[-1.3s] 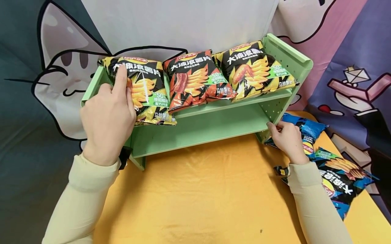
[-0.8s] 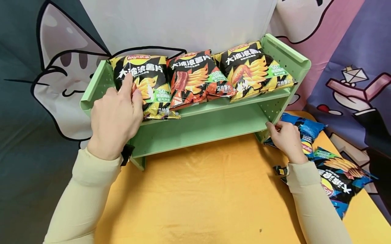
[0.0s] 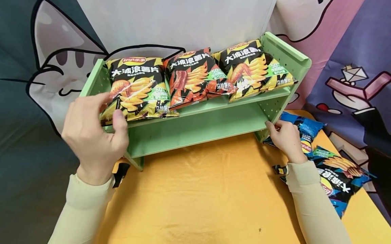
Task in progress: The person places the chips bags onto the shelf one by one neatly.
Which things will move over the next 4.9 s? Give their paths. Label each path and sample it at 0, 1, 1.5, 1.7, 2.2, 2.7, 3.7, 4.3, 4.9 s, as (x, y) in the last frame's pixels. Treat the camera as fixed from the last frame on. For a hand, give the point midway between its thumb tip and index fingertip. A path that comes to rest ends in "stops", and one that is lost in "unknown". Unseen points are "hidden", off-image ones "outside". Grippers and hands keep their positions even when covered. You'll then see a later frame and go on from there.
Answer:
red and black chips bag: hidden (105, 147) (107, 149) (107, 149) (107, 148) (106, 147) (76, 167) (109, 174) (147, 182)
left hand: (109, 101) (85, 129) (96, 140) unknown

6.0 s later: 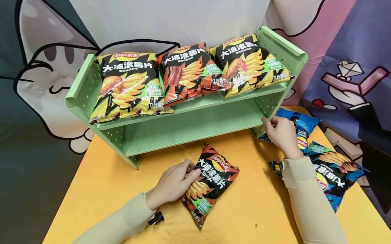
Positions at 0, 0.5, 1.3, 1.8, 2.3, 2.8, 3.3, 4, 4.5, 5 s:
red and black chips bag: (208, 183) (206, 183) (204, 187) (172, 144) (158, 136) (156, 133) (154, 132) (152, 132) (150, 135) (150, 135)
left hand: (197, 173) (196, 176) (197, 178) (156, 145) (144, 135) (141, 129) (138, 128) (135, 127) (102, 140) (104, 125)

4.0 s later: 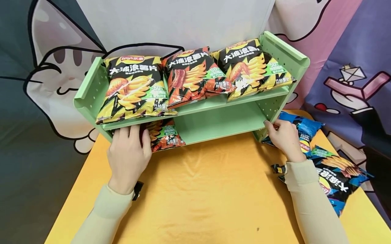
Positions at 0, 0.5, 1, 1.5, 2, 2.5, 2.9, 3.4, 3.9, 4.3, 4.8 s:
blue and black chips bag: (331, 178) (331, 178) (331, 178) (331, 178) (331, 178) (324, 178) (325, 182) (314, 193) (276, 194) (244, 186) (220, 175)
left hand: (139, 128) (107, 140) (110, 126) stops
right hand: (267, 127) (268, 127) (267, 125) (280, 138) (336, 175) (329, 189) (328, 190) (317, 203) (280, 197) (244, 179) (218, 171)

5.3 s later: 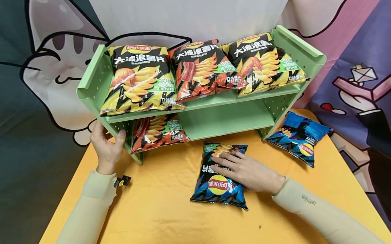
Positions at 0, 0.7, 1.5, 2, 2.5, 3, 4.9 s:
blue and black chips bag: (222, 173) (216, 169) (217, 173) (216, 174) (216, 180) (218, 185) (214, 122)
right hand: (221, 172) (213, 172) (222, 154) (218, 160) (216, 173) (223, 181) (220, 93)

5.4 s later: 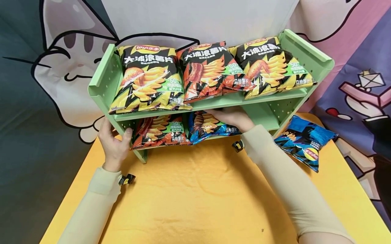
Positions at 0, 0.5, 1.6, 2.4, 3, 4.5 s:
blue and black chips bag: (305, 140) (305, 140) (305, 140) (303, 141) (306, 151) (250, 187)

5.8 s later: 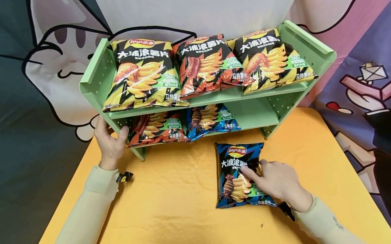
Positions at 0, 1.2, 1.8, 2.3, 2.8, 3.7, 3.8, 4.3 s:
blue and black chips bag: (241, 175) (240, 176) (274, 172) (277, 150) (273, 126) (254, 114) stops
right hand: (253, 173) (253, 184) (284, 181) (286, 152) (284, 126) (262, 103) (261, 104) (256, 98)

